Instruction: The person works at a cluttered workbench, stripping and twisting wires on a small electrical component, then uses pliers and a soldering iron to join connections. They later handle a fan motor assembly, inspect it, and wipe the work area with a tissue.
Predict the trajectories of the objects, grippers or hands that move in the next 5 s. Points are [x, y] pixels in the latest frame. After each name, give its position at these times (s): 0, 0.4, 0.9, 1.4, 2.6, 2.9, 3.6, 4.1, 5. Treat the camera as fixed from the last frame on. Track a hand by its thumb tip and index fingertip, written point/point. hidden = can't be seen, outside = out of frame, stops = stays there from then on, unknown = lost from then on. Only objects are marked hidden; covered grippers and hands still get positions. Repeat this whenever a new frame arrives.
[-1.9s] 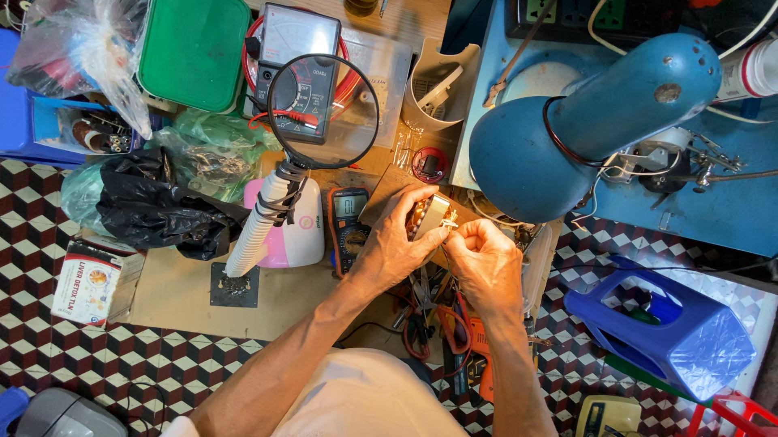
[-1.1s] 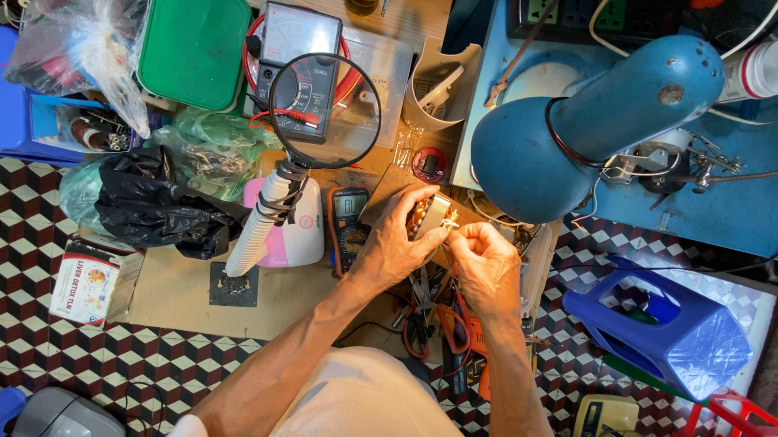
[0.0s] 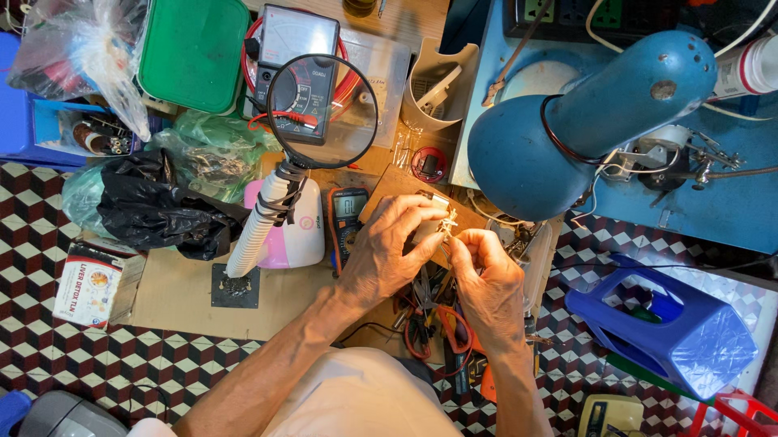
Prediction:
small motor stator with copper windings and wires: [432, 218] [409, 210] [393, 203] [417, 216] [431, 215] [440, 218] [446, 221] [444, 220] [451, 228]
left hand: [440, 238]/[438, 212] [420, 228]/[415, 219] [404, 214]/[396, 214] [409, 204]/[405, 187] [442, 224]/[431, 183] [454, 226]/[442, 190] [460, 227]/[446, 192] [459, 229]/[445, 192] [461, 223]/[469, 209]
right hand: [454, 243]/[457, 241] [425, 237]/[433, 232] [422, 234]/[413, 232] [444, 234]/[441, 233] [457, 233]/[454, 234] [467, 238]/[461, 238] [470, 238]/[465, 239] [469, 235]/[464, 234] [470, 233]/[464, 233]

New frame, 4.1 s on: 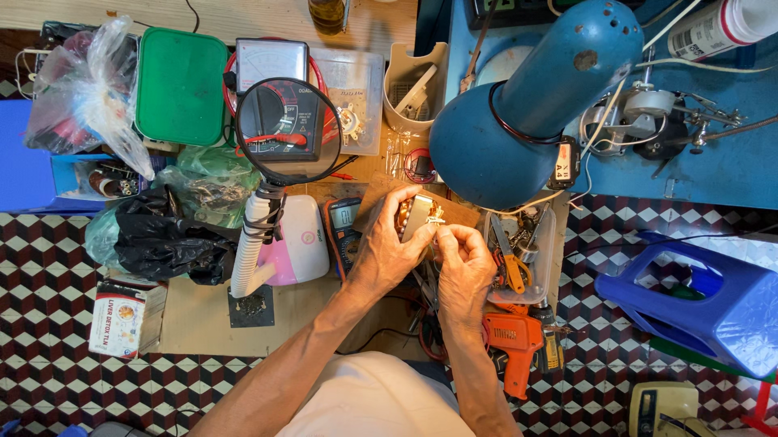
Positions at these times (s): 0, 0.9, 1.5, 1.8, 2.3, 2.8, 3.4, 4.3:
left hand: [432, 225]/[414, 189] [430, 219]/[437, 203] [431, 213]/[433, 201] [427, 205]/[436, 197] [422, 202]/[415, 193] [428, 207]/[420, 197] [435, 217]/[426, 208] [441, 227]/[436, 205]
right hand: [445, 231]/[441, 231] [448, 229]/[442, 229] [440, 225]/[434, 228] [434, 226]/[430, 227] [456, 225]/[450, 225] [446, 221]/[443, 221] [462, 220]/[454, 220] [451, 221]/[451, 219]

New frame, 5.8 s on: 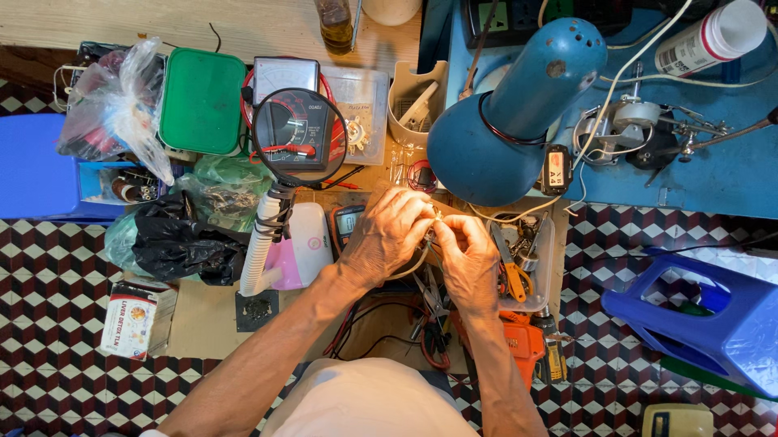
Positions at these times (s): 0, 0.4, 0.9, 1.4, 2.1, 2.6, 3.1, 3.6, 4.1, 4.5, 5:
right hand: [438, 224]/[441, 224] [436, 231]/[443, 227] [437, 240]/[440, 233] [439, 244]/[442, 235] [461, 231]/[473, 215] [435, 228]/[438, 220] [443, 225]/[442, 223] [450, 221]/[448, 219] [447, 220]/[447, 217] [444, 219]/[445, 214] [449, 227]/[451, 216]

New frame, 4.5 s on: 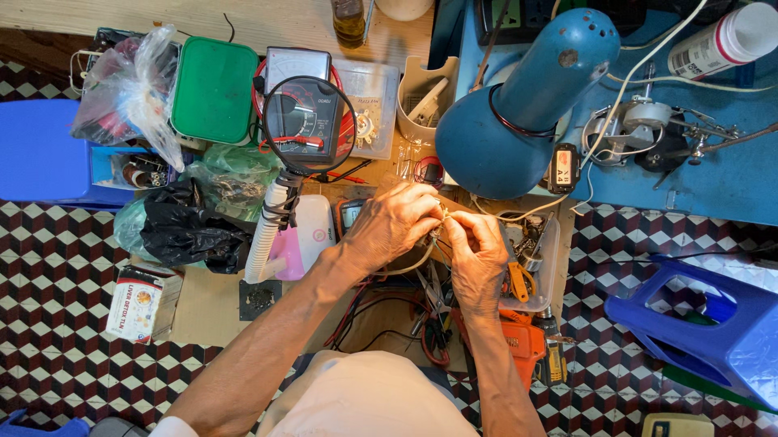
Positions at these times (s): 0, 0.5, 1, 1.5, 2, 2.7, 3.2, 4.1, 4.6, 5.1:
left hand: [435, 224]/[433, 211] [437, 221]/[435, 212] [432, 216]/[434, 205] [432, 215]/[435, 202] [435, 215]/[437, 204] [441, 214]/[442, 205] [443, 215]/[445, 202] [451, 218]/[450, 209] [443, 218]/[443, 207] [443, 218]/[443, 203]
right hand: [450, 221]/[451, 216] [454, 229]/[457, 218] [436, 231]/[448, 216] [435, 233]/[452, 222] [441, 223]/[448, 226] [450, 229]/[459, 220] [455, 222]/[452, 226] [487, 209]/[478, 213] [451, 220]/[454, 213] [457, 217]/[452, 215]

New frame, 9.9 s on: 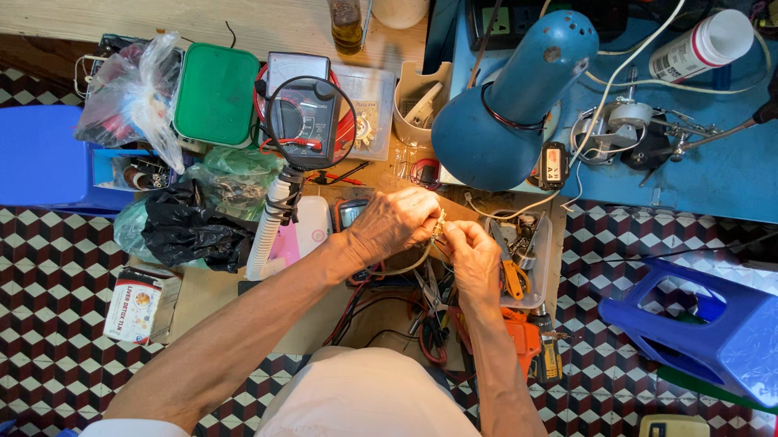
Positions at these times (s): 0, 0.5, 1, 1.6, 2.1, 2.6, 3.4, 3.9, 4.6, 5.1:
small motor stator with copper windings and wires: [429, 228] [429, 228] [430, 229] [434, 227] [434, 223] [440, 220] stops
left hand: [435, 222]/[428, 214] [435, 224]/[433, 215] [437, 224]/[436, 216] [438, 225]/[447, 207] [437, 237]/[440, 189] [458, 235]/[435, 179] [454, 233]/[453, 181] [456, 235]/[457, 182] [460, 231]/[445, 174] [451, 228]/[449, 187]
right hand: [448, 226]/[443, 230] [453, 221]/[445, 226] [450, 219]/[446, 223] [456, 211]/[452, 212] [475, 212]/[471, 217] [475, 215]/[460, 216] [460, 225]/[455, 231] [456, 211]/[452, 218] [481, 210]/[478, 213] [467, 196]/[465, 209]

